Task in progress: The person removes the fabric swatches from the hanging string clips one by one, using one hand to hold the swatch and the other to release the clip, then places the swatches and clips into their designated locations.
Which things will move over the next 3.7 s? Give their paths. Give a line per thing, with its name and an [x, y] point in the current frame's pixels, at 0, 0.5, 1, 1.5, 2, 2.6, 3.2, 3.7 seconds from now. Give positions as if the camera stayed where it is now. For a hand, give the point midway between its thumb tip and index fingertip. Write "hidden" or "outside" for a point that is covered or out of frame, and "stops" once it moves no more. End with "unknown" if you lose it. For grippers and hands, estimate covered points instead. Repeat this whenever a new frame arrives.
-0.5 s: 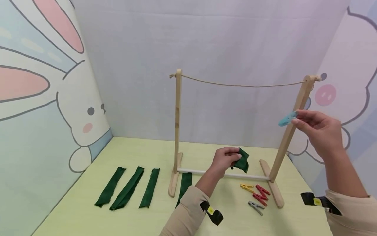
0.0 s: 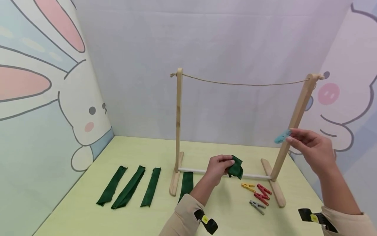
green fabric swatch: [236, 167] [225, 172] [218, 179] [210, 188] [208, 193] stops
light blue clothespin: [283, 136] [279, 149] [277, 156] [274, 168] [271, 180] [277, 197] [276, 209] [273, 210]
left hand: [236, 161] [226, 167] [217, 177] [209, 189] [209, 201] [206, 204] [203, 208] [201, 207]
right hand: [293, 138] [288, 150] [285, 158] [281, 169] [278, 179] [284, 194] [284, 210] [284, 214]

